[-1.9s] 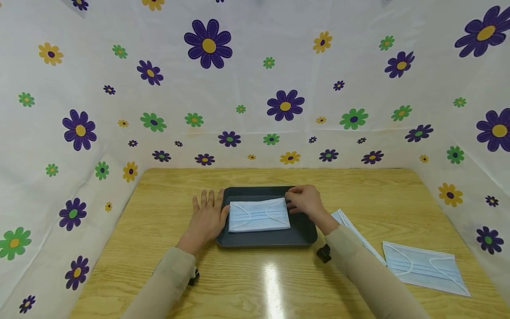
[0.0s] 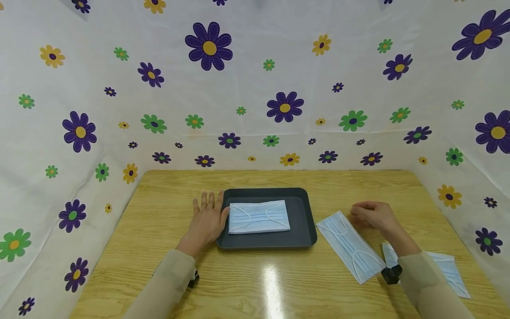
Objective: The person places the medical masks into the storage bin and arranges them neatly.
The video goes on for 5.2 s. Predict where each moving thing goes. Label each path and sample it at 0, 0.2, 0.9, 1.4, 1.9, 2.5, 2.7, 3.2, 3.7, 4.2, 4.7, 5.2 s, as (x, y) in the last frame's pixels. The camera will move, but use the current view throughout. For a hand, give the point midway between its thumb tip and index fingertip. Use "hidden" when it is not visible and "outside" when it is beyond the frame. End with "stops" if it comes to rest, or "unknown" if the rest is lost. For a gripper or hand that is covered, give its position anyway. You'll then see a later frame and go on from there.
light blue medical mask: (351, 246) (351, 246) (351, 246) (351, 246) (351, 241) (352, 236) (351, 232) (351, 225) (351, 218) (335, 211) (313, 211) (290, 213)
right hand: (351, 206) (350, 208) (344, 213) (342, 215) (343, 210) (342, 209) (343, 209) (344, 204) (342, 195) (327, 189) (304, 191) (282, 194)

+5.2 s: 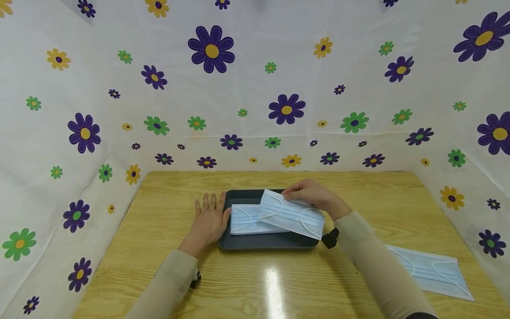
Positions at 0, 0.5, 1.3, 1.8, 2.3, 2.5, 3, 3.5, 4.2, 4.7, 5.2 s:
light blue medical mask: (291, 214) (276, 214) (265, 216) (265, 218) (265, 218) (263, 220) stops
right hand: (283, 195) (267, 196) (255, 199) (255, 201) (256, 200) (253, 202) (250, 201) (250, 201) (267, 203) (276, 209) (290, 200)

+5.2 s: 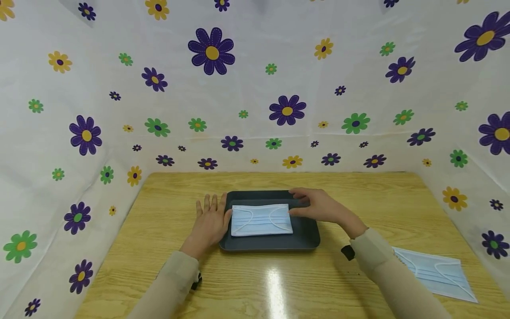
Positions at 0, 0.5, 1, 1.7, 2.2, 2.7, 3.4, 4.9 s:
light blue medical mask: (430, 274) (430, 274) (430, 274) (430, 274) (430, 274) (425, 274) (418, 275) (392, 258)
right hand: (290, 201) (345, 203) (387, 216) (439, 233) (450, 242) unknown

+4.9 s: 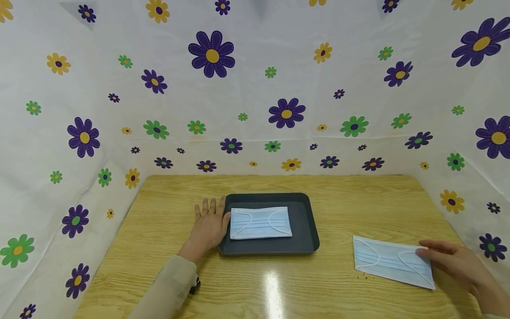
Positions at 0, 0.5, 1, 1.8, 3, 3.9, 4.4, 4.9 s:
light blue medical mask: (392, 261) (391, 259) (390, 257) hidden (354, 223) (322, 215) (302, 213) (281, 215)

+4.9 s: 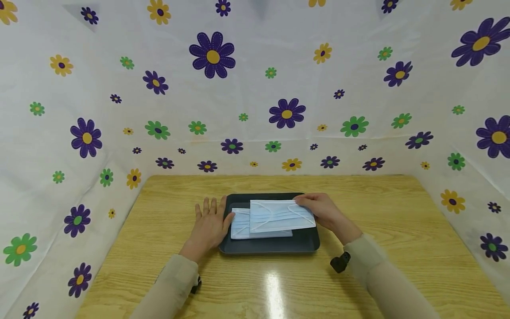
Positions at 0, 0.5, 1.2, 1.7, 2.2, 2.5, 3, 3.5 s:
light blue medical mask: (281, 215) (268, 218) (261, 220) stops
right hand: (294, 199) (282, 201) (275, 203) (275, 205) (275, 204) (275, 204) (277, 203) (285, 198)

